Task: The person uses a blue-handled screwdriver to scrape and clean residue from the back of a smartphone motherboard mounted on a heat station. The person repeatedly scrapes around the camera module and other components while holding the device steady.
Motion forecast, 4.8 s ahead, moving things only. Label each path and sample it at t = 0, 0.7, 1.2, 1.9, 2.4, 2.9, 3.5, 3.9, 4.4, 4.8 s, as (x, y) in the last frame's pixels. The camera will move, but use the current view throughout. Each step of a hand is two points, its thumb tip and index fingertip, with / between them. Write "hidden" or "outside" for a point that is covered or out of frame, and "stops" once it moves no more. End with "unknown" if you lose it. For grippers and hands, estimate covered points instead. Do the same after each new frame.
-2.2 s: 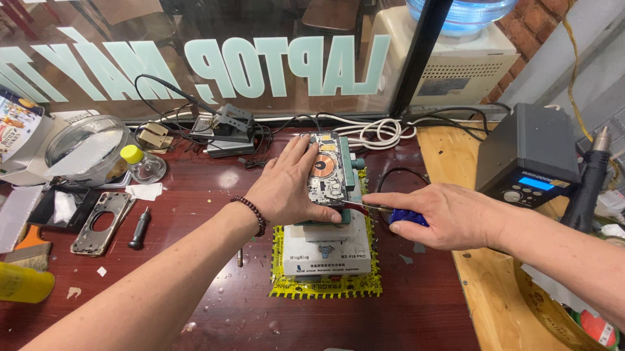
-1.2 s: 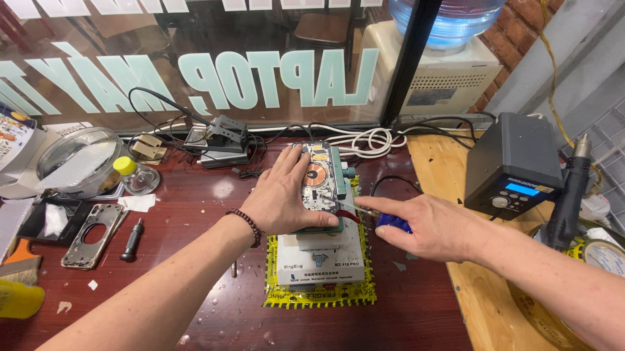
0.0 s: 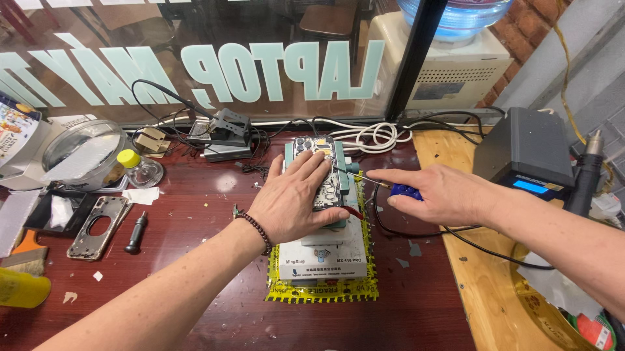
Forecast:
blue-handled screwdriver: (397, 189) (398, 172) (400, 172) (398, 174) (398, 177) (394, 167) (396, 168) stops
left hand: (348, 219)/(325, 158) (344, 205)/(324, 159) stops
right hand: (388, 204)/(365, 170) (392, 189)/(362, 161) (396, 188)/(362, 160) (397, 190)/(362, 164) (396, 192)/(362, 166) (387, 183)/(359, 155) (390, 183)/(362, 155) (388, 184)/(359, 158) stops

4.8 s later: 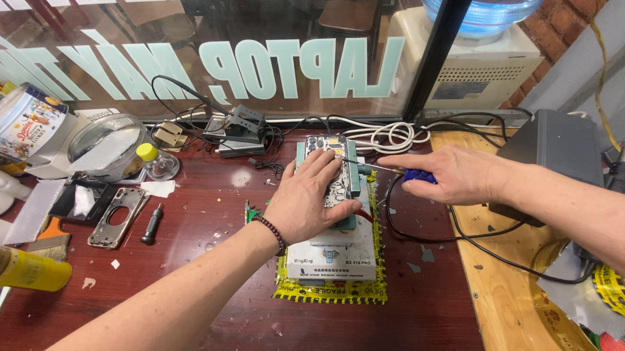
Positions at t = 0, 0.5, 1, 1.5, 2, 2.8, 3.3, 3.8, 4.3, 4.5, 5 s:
blue-handled screwdriver: (410, 175) (403, 172) (403, 174) (399, 174) (410, 174) (411, 175) (417, 187) (438, 174) (415, 181) (416, 186) (413, 188)
left hand: (357, 208)/(335, 158) (357, 208)/(335, 158) (358, 209)/(336, 158) (357, 208)/(335, 159) (358, 208)/(337, 158) (357, 207)/(335, 157) (355, 208)/(340, 164) (389, 248)/(374, 177) (356, 207)/(327, 145) (351, 216)/(321, 150) (352, 215)/(325, 149)
right hand: (402, 190)/(374, 159) (395, 187)/(372, 156) (394, 188)/(373, 157) (391, 188)/(369, 157) (401, 190)/(375, 159) (404, 191)/(374, 160) (411, 202)/(377, 170) (428, 191)/(407, 151) (409, 199)/(380, 169) (410, 205)/(377, 175) (407, 205)/(374, 176)

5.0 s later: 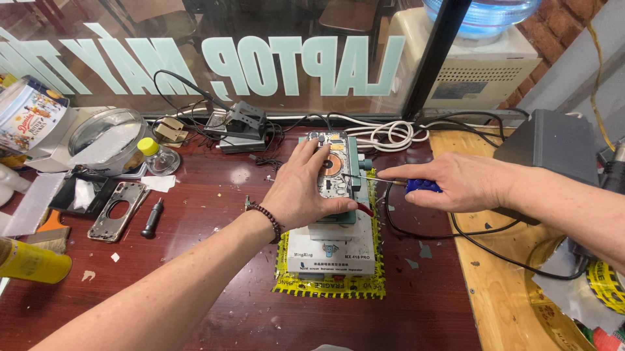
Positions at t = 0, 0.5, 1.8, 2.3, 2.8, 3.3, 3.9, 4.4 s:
blue-handled screwdriver: (412, 184) (411, 176) (407, 191) (417, 192) (423, 201) (418, 201) (401, 215) (384, 202)
left hand: (352, 210)/(327, 146) (352, 212)/(339, 156) (353, 213)/(339, 157) (354, 212)/(339, 155) (352, 214)/(337, 155) (341, 213)/(344, 182) (329, 211)/(323, 185) (329, 210)/(295, 157)
right hand: (406, 201)/(375, 173) (403, 193)/(372, 164) (401, 207)/(374, 175) (411, 208)/(377, 178) (420, 217)/(382, 186) (411, 218)/(378, 185) (400, 230)/(362, 198) (379, 216)/(352, 184)

